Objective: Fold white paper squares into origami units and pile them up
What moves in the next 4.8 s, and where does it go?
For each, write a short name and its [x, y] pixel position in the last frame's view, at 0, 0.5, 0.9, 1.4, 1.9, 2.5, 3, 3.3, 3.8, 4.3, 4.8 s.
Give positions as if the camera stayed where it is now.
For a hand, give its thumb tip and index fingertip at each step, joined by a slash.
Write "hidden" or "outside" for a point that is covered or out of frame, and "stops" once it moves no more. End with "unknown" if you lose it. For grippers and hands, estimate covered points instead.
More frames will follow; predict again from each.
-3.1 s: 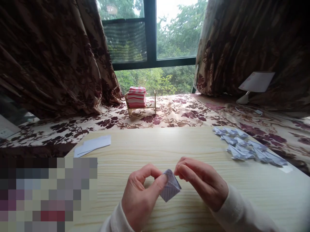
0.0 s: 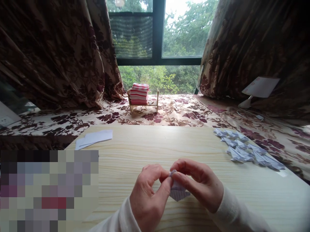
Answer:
white folded origami paper: [178, 187] [178, 184] [174, 178] [172, 189] [179, 190] [169, 159] [170, 159] [170, 159] [164, 169] [168, 174] [170, 162]
left hand: [172, 177]/[174, 189] [172, 176]/[177, 187] [172, 170]/[170, 171] [170, 171]/[170, 184] [176, 184]/[170, 193] [173, 171]/[169, 182] [175, 174]/[177, 177] [172, 174]/[167, 182] [166, 166]/[170, 175] [169, 170]/[174, 177] [164, 164]/[162, 185]
right hand: [172, 174]/[173, 180] [178, 160]/[177, 178] [175, 168]/[177, 177] [174, 172]/[175, 182] [176, 168]/[178, 181] [176, 165]/[180, 178] [175, 166]/[175, 177] [173, 170]/[176, 178] [171, 173]/[170, 177] [177, 164]/[181, 180] [177, 165]/[182, 176]

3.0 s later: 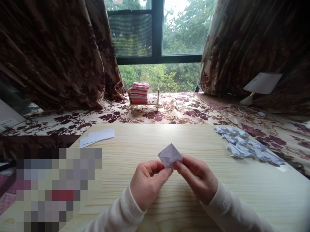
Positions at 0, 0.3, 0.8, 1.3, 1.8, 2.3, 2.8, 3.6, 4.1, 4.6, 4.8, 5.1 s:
white folded origami paper: [170, 156] [170, 156] [165, 165] [169, 170] [171, 159] [171, 156] [172, 156] [164, 195] [164, 197] [166, 195] stops
left hand: [176, 169]/[177, 173] [172, 170]/[168, 177] [166, 163]/[170, 171] [169, 166]/[175, 173] [164, 160]/[163, 180] [169, 172]/[172, 177] [172, 169]/[171, 176] outside/[174, 211] outside/[173, 215] outside/[173, 216] outside/[175, 219] [164, 203]/[168, 209]
right hand: [175, 162]/[176, 172] [173, 166]/[176, 174] [172, 169]/[170, 173] [177, 161]/[181, 176] [177, 161]/[182, 172] [178, 160]/[183, 171] [173, 168]/[170, 170] [171, 188]/[169, 184] [169, 192]/[163, 189] [171, 182]/[172, 187] stops

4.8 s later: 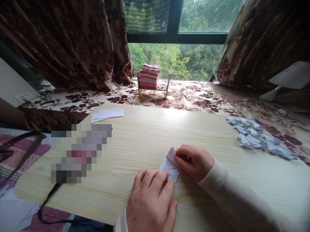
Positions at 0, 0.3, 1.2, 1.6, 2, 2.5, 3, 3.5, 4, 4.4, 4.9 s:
white folded origami paper: [170, 166] [171, 167] [169, 163] [169, 160] [165, 159] [166, 159] [165, 159] [165, 160] [165, 160] [164, 162] [167, 162]
left hand: [172, 197]/[177, 184] [168, 171]/[171, 177] [163, 160]/[162, 165] [162, 158]/[161, 164] [162, 164]/[161, 159] [157, 153]/[155, 158] [153, 151]/[154, 153] [171, 181]/[169, 162] [174, 186]/[170, 164] [174, 186]/[170, 165] [175, 185]/[172, 163]
right hand: [175, 157]/[177, 162] [173, 157]/[177, 161] [172, 154]/[175, 159] [169, 164]/[172, 161] [170, 165]/[171, 160] [171, 164]/[175, 162] [172, 154]/[174, 158] [173, 156]/[176, 162] [172, 156]/[171, 158] [172, 160]/[166, 159] [178, 161]/[165, 159]

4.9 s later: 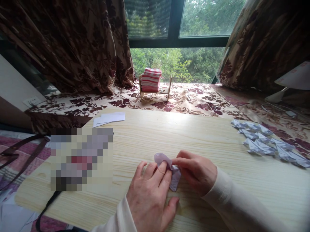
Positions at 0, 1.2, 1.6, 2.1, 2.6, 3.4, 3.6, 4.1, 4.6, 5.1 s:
white folded origami paper: [170, 169] [169, 171] [171, 171] [171, 171] [173, 173] [172, 176] stops
left hand: [179, 196]/[175, 171] [155, 170]/[161, 165] [163, 165]/[164, 166] [167, 176]/[167, 169] [166, 180]/[169, 169] [167, 183]/[169, 173] [167, 184]/[169, 171] [172, 192]/[171, 171] [175, 190]/[168, 169] [166, 196]/[168, 176]
right hand: [181, 169]/[168, 166] [182, 170]/[172, 171] [182, 170]/[173, 172] [182, 170]/[173, 172] [181, 171]/[174, 172] [184, 172]/[173, 174] [183, 174]/[171, 174] stops

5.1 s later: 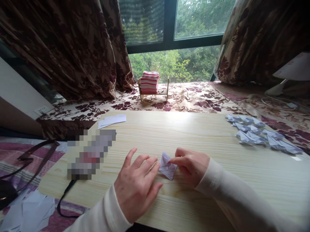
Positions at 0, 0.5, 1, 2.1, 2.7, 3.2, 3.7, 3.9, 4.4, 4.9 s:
white folded origami paper: [168, 166] [163, 158] [163, 157] [160, 159] [160, 159] [159, 157] [159, 156] [159, 156] [159, 157] [157, 160]
left hand: [162, 180]/[164, 165] [166, 184]/[169, 163] [168, 177]/[166, 157] [165, 178]/[163, 159] [168, 177]/[164, 160] stops
right hand: [178, 164]/[167, 167] [180, 164]/[165, 160] [180, 160]/[165, 154] [169, 152]/[160, 154] [168, 159]/[159, 157] [162, 152]/[160, 155] [160, 152]/[161, 153] [160, 150]/[161, 151] [161, 154]/[159, 155] [161, 155]/[159, 159]

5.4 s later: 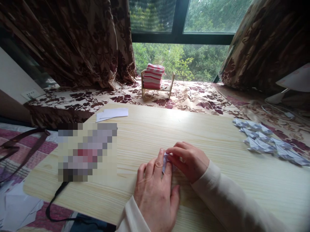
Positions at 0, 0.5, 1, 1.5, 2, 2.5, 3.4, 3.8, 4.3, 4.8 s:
white folded origami paper: [165, 162] [166, 160] [170, 157] [167, 161] [169, 163] stops
left hand: [175, 183]/[171, 164] [176, 183]/[171, 164] [176, 183]/[172, 162] [175, 184]/[172, 164] [167, 178]/[170, 164] [166, 177]/[169, 162] [169, 178]/[169, 160] [170, 177]/[170, 162] [169, 178]/[170, 164] [171, 181]/[169, 163]
right hand: [169, 155]/[164, 154] [170, 156]/[170, 156] [169, 157]/[171, 157] [170, 157]/[173, 159] [170, 157]/[172, 158] [171, 158]/[170, 158] [171, 159]/[166, 159] [174, 161]/[169, 162] [177, 165]/[169, 166] [182, 167]/[171, 167]

